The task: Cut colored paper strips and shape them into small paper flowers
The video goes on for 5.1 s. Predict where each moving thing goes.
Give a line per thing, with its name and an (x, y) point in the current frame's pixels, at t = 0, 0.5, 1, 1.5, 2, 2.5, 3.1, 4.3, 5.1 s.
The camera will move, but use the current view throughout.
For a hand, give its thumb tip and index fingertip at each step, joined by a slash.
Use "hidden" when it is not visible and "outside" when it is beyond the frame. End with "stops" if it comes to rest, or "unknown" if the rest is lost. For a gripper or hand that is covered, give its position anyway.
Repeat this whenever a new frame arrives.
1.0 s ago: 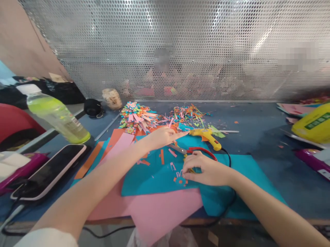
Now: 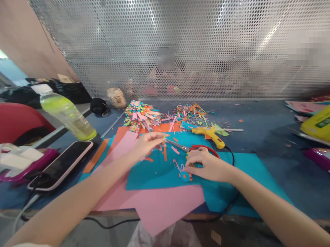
teal paper flower with orange dots and pink loops: (185, 176) (184, 168) (183, 167) (183, 165) (188, 162) (193, 159) (178, 182) stops
small green paper strip: hidden hidden hidden hidden hidden hidden hidden (203, 106) (177, 149)
left hand: (165, 140)/(167, 136) (164, 138)/(166, 138) (170, 145)/(170, 141) (177, 164)/(182, 163) (181, 181)/(190, 182) (178, 153)/(184, 151) (195, 123)/(203, 115) (202, 115)/(206, 106) (176, 148)/(177, 146)
right hand: (184, 169)/(190, 177) (188, 159)/(189, 163) (187, 162)/(190, 161) (192, 160)/(183, 159) (192, 157)/(180, 157) (193, 149)/(190, 146) (192, 173)/(183, 170) (194, 164)/(187, 165) (187, 154)/(184, 151)

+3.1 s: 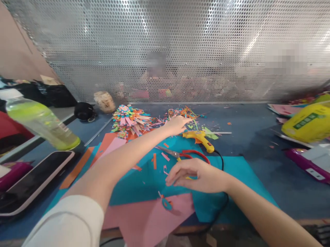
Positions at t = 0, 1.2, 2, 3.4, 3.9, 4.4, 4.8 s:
small green paper strip: hidden (192, 111) (166, 157) (168, 168) stops
left hand: (185, 127)/(192, 119) (191, 119)/(195, 110) (164, 156)/(165, 153) (166, 172)/(169, 168) (166, 174)/(170, 167) (166, 170)/(167, 164) (166, 169)/(166, 164)
right hand: (179, 183)/(170, 181) (182, 173)/(174, 174) (175, 162)/(172, 158) (170, 171)/(172, 168) (171, 169)/(172, 168) (173, 163)/(171, 169) (172, 166)/(171, 170)

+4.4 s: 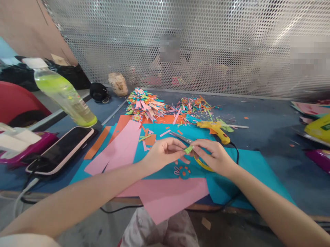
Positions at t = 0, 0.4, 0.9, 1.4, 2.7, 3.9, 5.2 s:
left hand: (186, 154)/(185, 149) (186, 153)/(184, 149) (187, 157)/(185, 150) (185, 153)/(185, 151) (185, 155)/(184, 147) (186, 157)/(185, 149) (200, 108)/(207, 104)
right hand: (193, 148)/(189, 154) (191, 152)/(189, 155) (191, 152)/(192, 159) (192, 151)/(191, 159) (191, 153)/(191, 156) (191, 156)/(190, 158) (197, 148)/(198, 153)

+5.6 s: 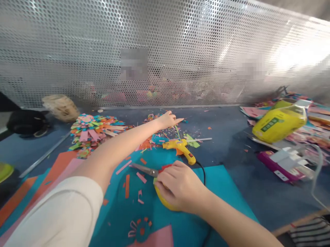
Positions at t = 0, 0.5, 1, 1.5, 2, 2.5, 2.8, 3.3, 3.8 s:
small green paper strip: (155, 180) (158, 172) (174, 152) (164, 161) (157, 169) (155, 177) (155, 178) (156, 180) (161, 177)
left hand: (173, 121)/(183, 119) (172, 114)/(174, 113) (168, 120)/(169, 119) (153, 165)/(155, 161) (149, 173)/(154, 169) (152, 178)/(156, 173) (153, 180)/(156, 174) (152, 177)/(154, 176) (146, 155)/(147, 153)
right hand: (157, 182)/(161, 186) (161, 174)/(164, 177) (175, 153)/(174, 156) (167, 163)/(165, 161) (159, 173)/(158, 166) (158, 179)/(155, 166) (158, 180)/(154, 168) (159, 183)/(157, 172) (163, 176)/(163, 169)

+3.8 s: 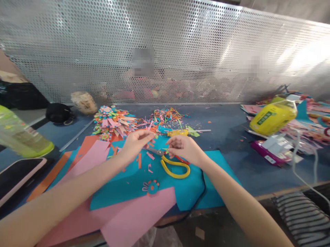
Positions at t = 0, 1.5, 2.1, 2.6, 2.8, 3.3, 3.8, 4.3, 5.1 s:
small green paper strip: (167, 151) (161, 153) (162, 155) (151, 144) (149, 142) (152, 147) (158, 153) stops
left hand: (156, 135)/(156, 136) (159, 153)/(160, 152) (160, 155)/(161, 154) (149, 143)/(150, 143) (147, 141)/(147, 141) (151, 146)/(153, 146) (156, 151)/(158, 151) (156, 152)/(157, 150) (156, 154)/(157, 152)
right hand: (169, 151)/(169, 146) (163, 154)/(165, 153) (165, 151)/(165, 154) (165, 154)/(161, 151) (159, 166)/(151, 155) (159, 164)/(152, 159) (163, 152)/(158, 142) (161, 154)/(157, 139) (160, 155)/(160, 138)

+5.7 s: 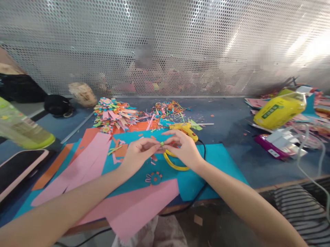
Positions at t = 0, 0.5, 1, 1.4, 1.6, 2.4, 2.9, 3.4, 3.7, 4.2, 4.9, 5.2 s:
small green paper strip: (162, 144) (162, 145) (161, 144) (161, 144) (161, 144) (161, 145) (161, 145) (162, 145) (161, 145) (160, 143) (146, 144) (143, 142)
scissors with red and yellow handles: (171, 155) (171, 155) (171, 155) (171, 155) (171, 155) (171, 155) (171, 155) (171, 155) (171, 155) (171, 155) (171, 152) (170, 143)
left hand: (160, 146)/(160, 144) (161, 146)/(160, 146) (159, 144)/(160, 145) (159, 145)/(160, 143) (159, 145)/(160, 143) (160, 146)/(159, 147) (159, 144)/(159, 145) (160, 145)/(159, 145) (161, 147)/(159, 147) (157, 142)/(157, 143) (144, 143)/(144, 144) (141, 141)/(141, 141)
right hand: (164, 146)/(163, 135) (164, 146)/(163, 136) (164, 146)/(164, 135) (164, 145)/(166, 134) (164, 145)/(166, 134) (165, 146)/(165, 135) (164, 145)/(165, 135) (164, 146)/(164, 135) (164, 147)/(164, 137) (167, 145)/(164, 137) (181, 158)/(178, 150) (179, 151)/(176, 140)

